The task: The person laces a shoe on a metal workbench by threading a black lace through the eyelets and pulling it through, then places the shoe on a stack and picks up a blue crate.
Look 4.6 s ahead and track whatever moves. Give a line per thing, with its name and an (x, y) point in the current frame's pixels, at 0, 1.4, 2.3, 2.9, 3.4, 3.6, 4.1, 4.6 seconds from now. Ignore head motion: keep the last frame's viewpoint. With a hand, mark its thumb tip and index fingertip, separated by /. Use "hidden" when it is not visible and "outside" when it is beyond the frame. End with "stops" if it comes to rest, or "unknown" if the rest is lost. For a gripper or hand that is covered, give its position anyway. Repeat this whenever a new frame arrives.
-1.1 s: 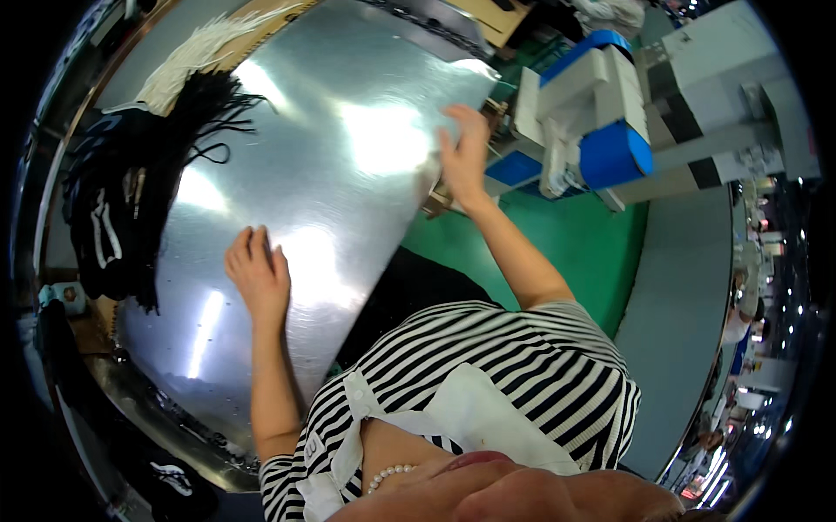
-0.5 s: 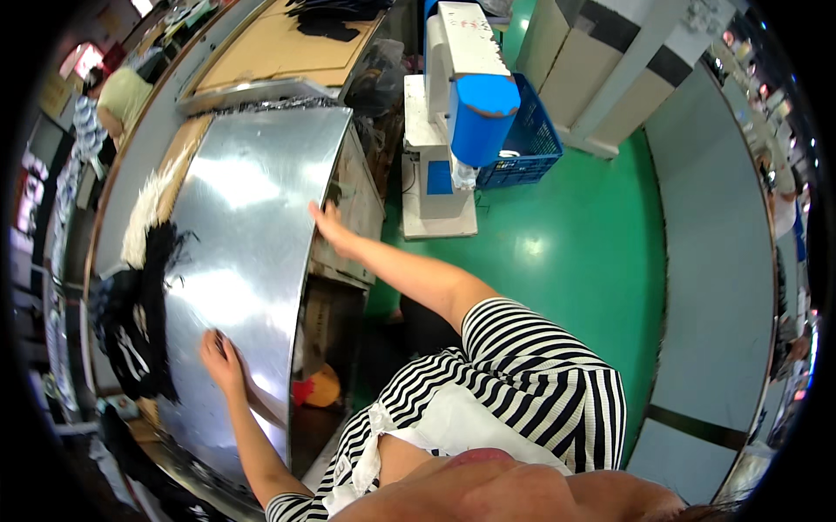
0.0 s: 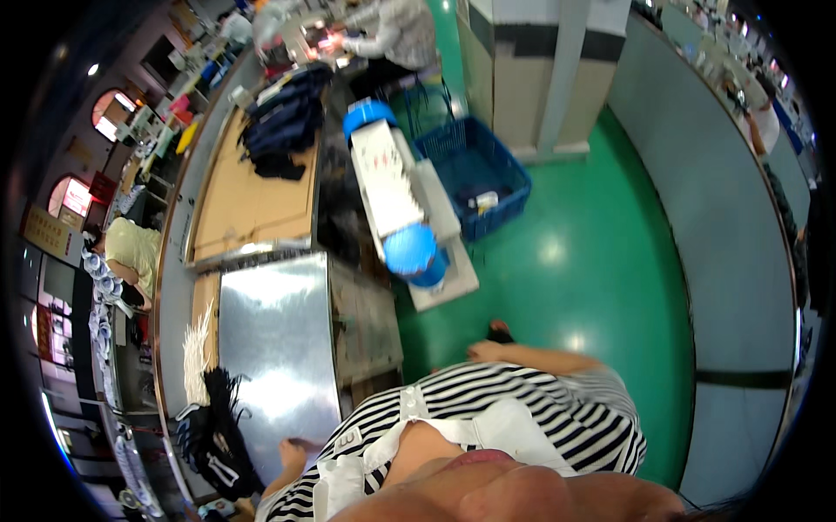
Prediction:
left hand: (299, 442)/(293, 437) (725, 87)/(728, 91) outside outside outside outside outside outside
right hand: (466, 364)/(471, 358) (679, 165)/(677, 167) (584, 48)/(584, 49) (558, 12)/(559, 13) outside outside outside outside

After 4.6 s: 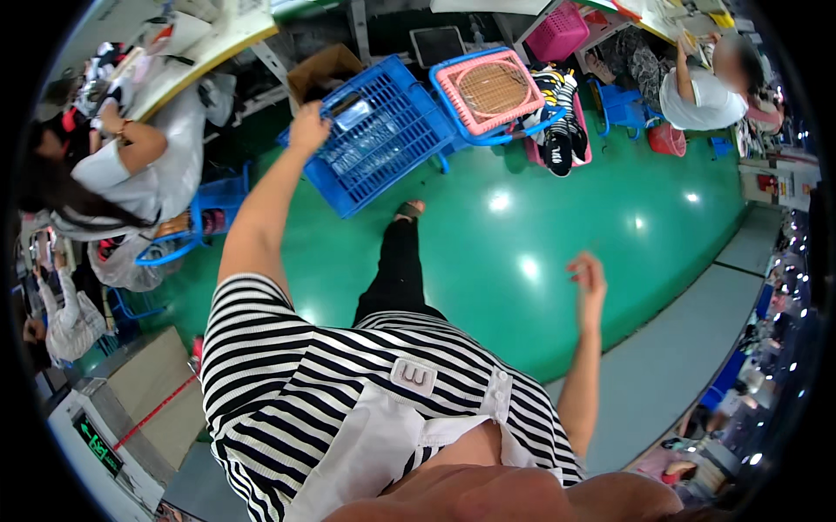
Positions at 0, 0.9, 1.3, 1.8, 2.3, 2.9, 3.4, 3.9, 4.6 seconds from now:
blue plastic crate: (371, 136) (385, 209) (392, 237) (494, 258) (587, 245) (641, 227) (673, 217) (688, 222) (708, 231)
left hand: (327, 120)/(320, 102) (374, 160)/(360, 183) (406, 213)/(391, 237) (518, 247)/(510, 273) (623, 245)/(616, 263) (668, 232)/(669, 241) (700, 234)/(697, 238) (713, 235)/(713, 237) (733, 238)/(731, 236)
right hand: (579, 264)/(577, 252) (566, 324)/(563, 320) (605, 338)/(603, 334) (698, 319)/(695, 316) (690, 352)/(688, 353) (730, 293)/(729, 294) (744, 234)/(743, 237) (745, 211)/(745, 213) (736, 125)/(733, 124)

